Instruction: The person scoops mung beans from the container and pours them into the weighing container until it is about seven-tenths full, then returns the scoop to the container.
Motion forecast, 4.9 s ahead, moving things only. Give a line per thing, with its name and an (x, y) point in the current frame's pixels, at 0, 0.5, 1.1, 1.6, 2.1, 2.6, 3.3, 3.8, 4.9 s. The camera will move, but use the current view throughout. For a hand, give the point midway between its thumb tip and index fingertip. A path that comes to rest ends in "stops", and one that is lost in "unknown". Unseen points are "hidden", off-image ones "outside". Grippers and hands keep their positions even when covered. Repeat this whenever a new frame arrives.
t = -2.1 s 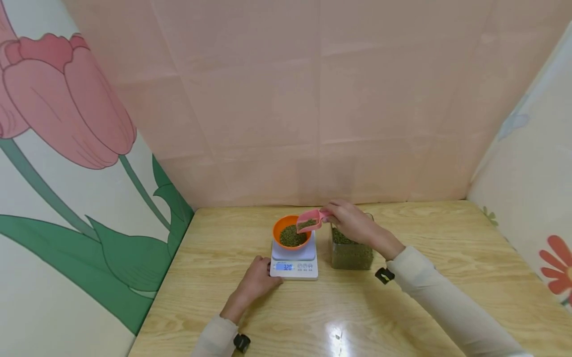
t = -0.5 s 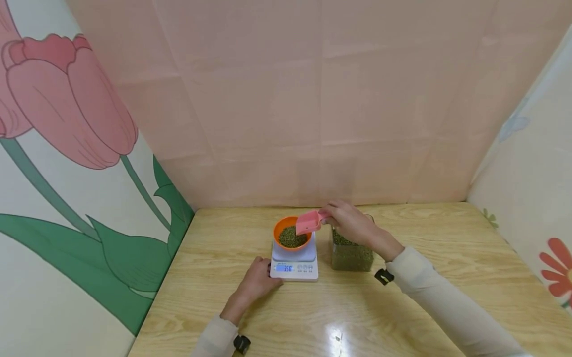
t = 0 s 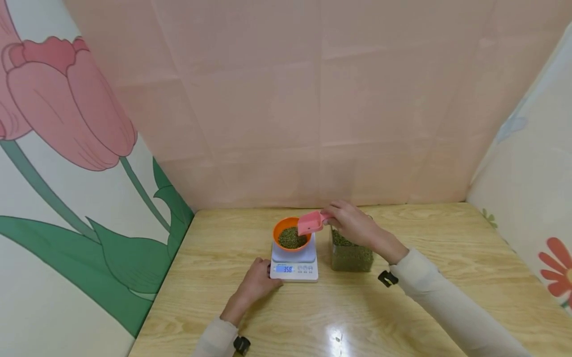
pink plastic scoop: (315, 221) (322, 221) (332, 219) (346, 217) (357, 218) (365, 220) (367, 222) (367, 226) (360, 233)
right hand: (333, 220) (341, 219) (352, 216) (366, 215) (378, 215) (385, 217) (387, 220) (382, 225) (375, 233)

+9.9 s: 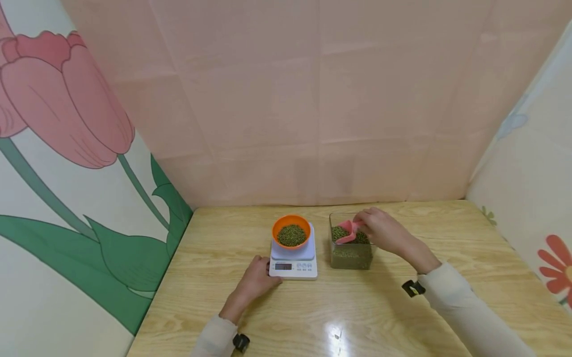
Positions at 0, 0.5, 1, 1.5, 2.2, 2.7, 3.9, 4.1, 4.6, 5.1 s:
pink plastic scoop: (350, 230) (352, 229) (352, 228) (353, 229) (353, 228) (353, 226) (357, 223) (357, 222) (356, 219) (353, 218)
right hand: (366, 227) (369, 226) (371, 226) (372, 228) (374, 227) (376, 225) (381, 223) (381, 223) (379, 220) (376, 218)

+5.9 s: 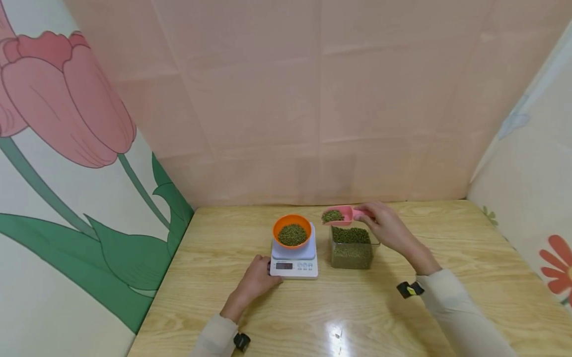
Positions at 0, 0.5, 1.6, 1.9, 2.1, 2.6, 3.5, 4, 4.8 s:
pink plastic scoop: (343, 215) (333, 215) (321, 213) (319, 214) stops
right hand: (365, 215) (355, 215) (342, 212) (339, 213) (338, 214) stops

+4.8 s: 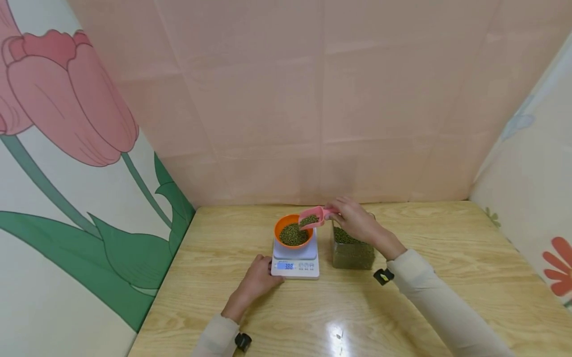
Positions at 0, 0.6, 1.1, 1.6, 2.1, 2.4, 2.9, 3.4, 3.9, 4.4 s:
pink plastic scoop: (316, 216) (316, 217) (315, 217) (314, 217) (314, 218) (314, 217) (313, 218) (318, 217) (324, 216) (334, 215)
right hand: (336, 214) (336, 214) (334, 214) (333, 214) (332, 215) (332, 215) (332, 217) (337, 216) (344, 216) (353, 215)

